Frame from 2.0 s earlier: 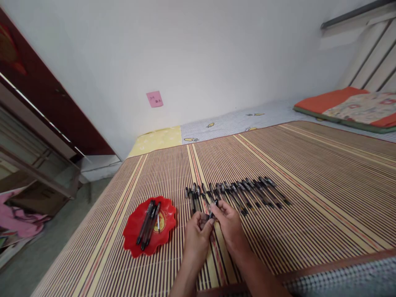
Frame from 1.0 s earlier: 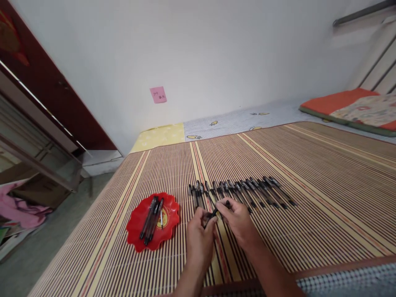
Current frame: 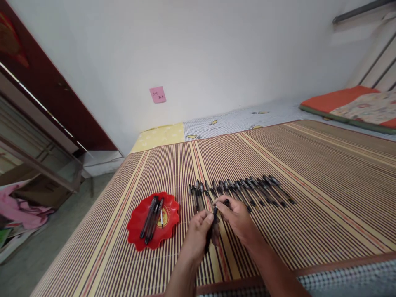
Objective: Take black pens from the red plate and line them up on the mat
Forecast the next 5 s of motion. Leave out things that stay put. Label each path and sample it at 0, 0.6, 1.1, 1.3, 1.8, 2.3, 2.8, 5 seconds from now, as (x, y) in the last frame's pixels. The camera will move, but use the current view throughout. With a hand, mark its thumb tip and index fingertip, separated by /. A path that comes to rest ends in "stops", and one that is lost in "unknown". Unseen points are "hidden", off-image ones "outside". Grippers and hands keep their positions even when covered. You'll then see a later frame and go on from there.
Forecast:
black pen: (210, 227) (211, 232) (216, 233) (216, 234) (204, 216) (211, 231) (205, 215) (288, 187)
left hand: (216, 212)/(214, 222) (215, 212)/(218, 223) (218, 214)/(222, 224) (220, 215)/(223, 229) (218, 213)/(215, 214) (222, 216)/(222, 226) (217, 210)/(217, 206) (219, 214)/(218, 207)
right hand: (216, 201)/(214, 205) (216, 202)/(213, 208) (221, 197)/(220, 202) (225, 194)/(225, 197) (245, 185)/(246, 190) (233, 192)/(228, 193) (226, 193)/(226, 196) (285, 176)/(277, 174)

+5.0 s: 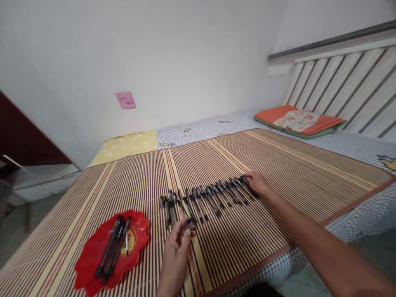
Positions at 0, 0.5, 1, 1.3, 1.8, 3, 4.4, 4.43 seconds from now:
black pen: (117, 249) (117, 249) (117, 249) (119, 238) (118, 227) (179, 225) (177, 246) (177, 246)
left hand: (190, 226)/(190, 219) (191, 226)/(190, 247) (122, 231)/(122, 233) (122, 246)/(122, 238) (128, 232)/(122, 238) (186, 225)/(182, 235) (184, 229)/(188, 238) (184, 230)/(188, 239)
right hand: (247, 178)/(241, 177) (224, 174)/(222, 179) (183, 204)/(179, 211) (200, 192)/(196, 198) (208, 187)/(205, 193) (196, 196)/(197, 202) (181, 214)/(183, 220) (181, 214)/(183, 220)

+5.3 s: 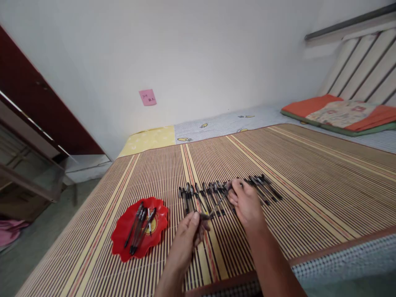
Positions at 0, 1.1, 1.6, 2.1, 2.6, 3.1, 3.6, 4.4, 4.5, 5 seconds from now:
black pen: (199, 223) (184, 229) (191, 226) (215, 214) (279, 184) (279, 185) (279, 185) (275, 188) stops
left hand: (200, 212)/(205, 222) (183, 210)/(189, 212) (186, 210)/(185, 203) (186, 209)/(192, 200) (194, 210)/(201, 205) (195, 210)/(201, 208) (196, 210)/(201, 208) (184, 211)/(188, 228) (170, 210)/(171, 227) (150, 218)/(148, 219)
right hand: (232, 178)/(233, 187) (213, 185)/(214, 194) (200, 199)/(201, 206) (210, 200)/(211, 207) (269, 177)/(271, 180) (266, 172)/(268, 175) (272, 173)/(271, 176) (194, 206)/(192, 214) (194, 210)/(191, 218) (186, 221)/(184, 231)

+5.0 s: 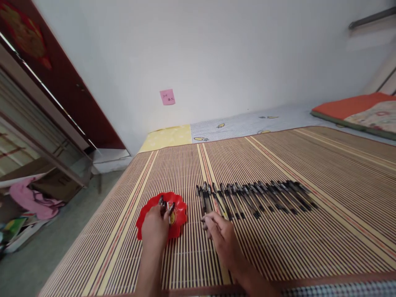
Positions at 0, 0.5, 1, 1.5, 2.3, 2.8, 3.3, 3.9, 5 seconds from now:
black pen: (163, 206) (163, 208) (148, 212) (215, 206) (209, 214) (209, 217) (211, 231) (211, 222) (204, 217)
left hand: (170, 211)/(168, 211) (165, 216)/(164, 217) (148, 214)/(148, 217) (219, 213)/(215, 217) (216, 215)/(214, 214) (214, 216)/(216, 225) (215, 215)/(217, 226) (219, 219)/(215, 224) (220, 217)/(215, 220)
right hand: (206, 217)/(204, 227) (203, 220)/(196, 221) (187, 246)/(178, 234) (216, 204)/(214, 210) (228, 197)/(227, 202) (216, 205)/(217, 210) (216, 205)/(215, 210) (217, 204)/(215, 209) (247, 188)/(249, 191)

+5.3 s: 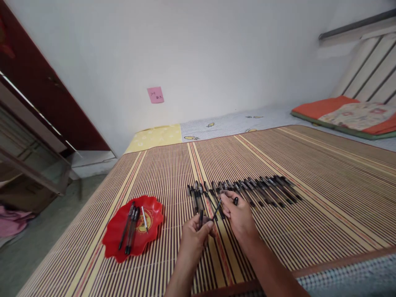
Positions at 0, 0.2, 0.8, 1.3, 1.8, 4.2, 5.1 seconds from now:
black pen: (200, 221) (201, 225) (198, 219) (184, 220) (176, 202) (187, 202) (188, 205)
left hand: (215, 220)/(210, 225) (212, 218)/(210, 224) (214, 219)/(209, 219) (186, 204)/(188, 207) (183, 198)/(181, 193) (187, 211)/(189, 201) (153, 207)/(157, 202)
right hand: (220, 193)/(221, 194) (222, 195)/(220, 194) (220, 197)/(219, 199) (222, 192)/(222, 201) (219, 194)/(219, 203) (188, 177)/(189, 182) (181, 187)/(181, 187)

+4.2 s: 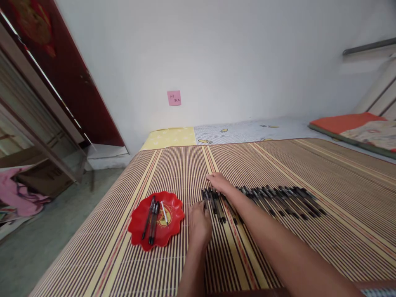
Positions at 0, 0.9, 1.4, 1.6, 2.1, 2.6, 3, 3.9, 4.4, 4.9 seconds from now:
black pen: (154, 223) (154, 223) (154, 223) (154, 223) (153, 227) (181, 219) (208, 212) (231, 211) (223, 212) (226, 213)
left hand: (206, 210)/(208, 201) (179, 200)/(182, 196) (179, 201)/(182, 197) (179, 201)/(182, 197) (85, 235)/(89, 226) (118, 213)/(123, 208) (209, 204)/(207, 203) (234, 215)/(227, 224) (229, 214)/(221, 217) (234, 212)/(226, 216)
right hand: (206, 178)/(206, 182) (197, 186)/(198, 186) (198, 196)/(197, 191) (197, 193)/(195, 188) (150, 220)/(153, 214) unknown

